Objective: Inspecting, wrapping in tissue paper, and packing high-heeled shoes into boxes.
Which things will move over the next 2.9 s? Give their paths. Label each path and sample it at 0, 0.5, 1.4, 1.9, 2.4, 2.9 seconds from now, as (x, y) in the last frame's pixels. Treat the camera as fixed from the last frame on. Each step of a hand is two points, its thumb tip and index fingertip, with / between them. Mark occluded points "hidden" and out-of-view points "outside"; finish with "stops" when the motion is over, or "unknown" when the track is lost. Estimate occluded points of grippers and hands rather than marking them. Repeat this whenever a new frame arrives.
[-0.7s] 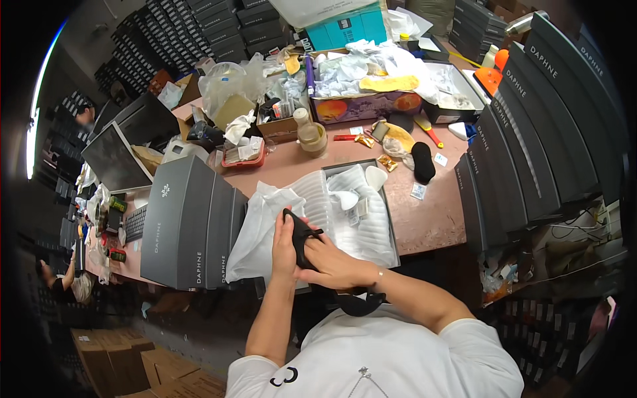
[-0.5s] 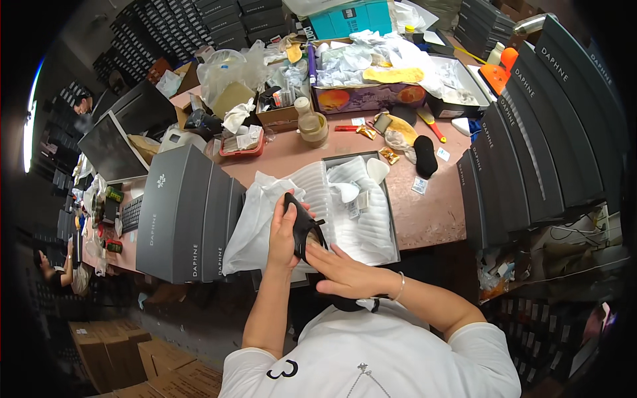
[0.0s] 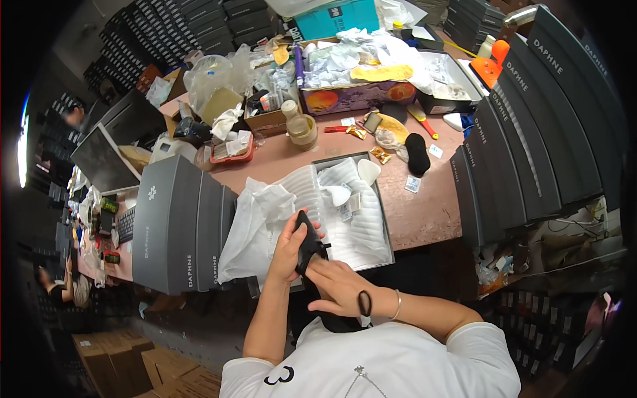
black pointed high-heeled shoe: (318, 273) (345, 267) (314, 257) (319, 272) (302, 249) (313, 254)
white shoe toe insert: (368, 171) (368, 171) (307, 239) (301, 235) (295, 232) hidden
white tissue paper wad: (337, 195) (337, 195) hidden hidden (315, 225) (301, 238)
left hand: (303, 223)/(306, 208) (332, 260)/(345, 244) (303, 242)/(326, 249) (305, 252)/(319, 248) (282, 238)/(311, 238) (292, 245)/(323, 246)
right hand: (310, 307)/(310, 273) (380, 171)/(379, 155) (336, 195)/(342, 186) (307, 238)/(290, 217) (335, 228)/(334, 219) (311, 244)/(318, 234)

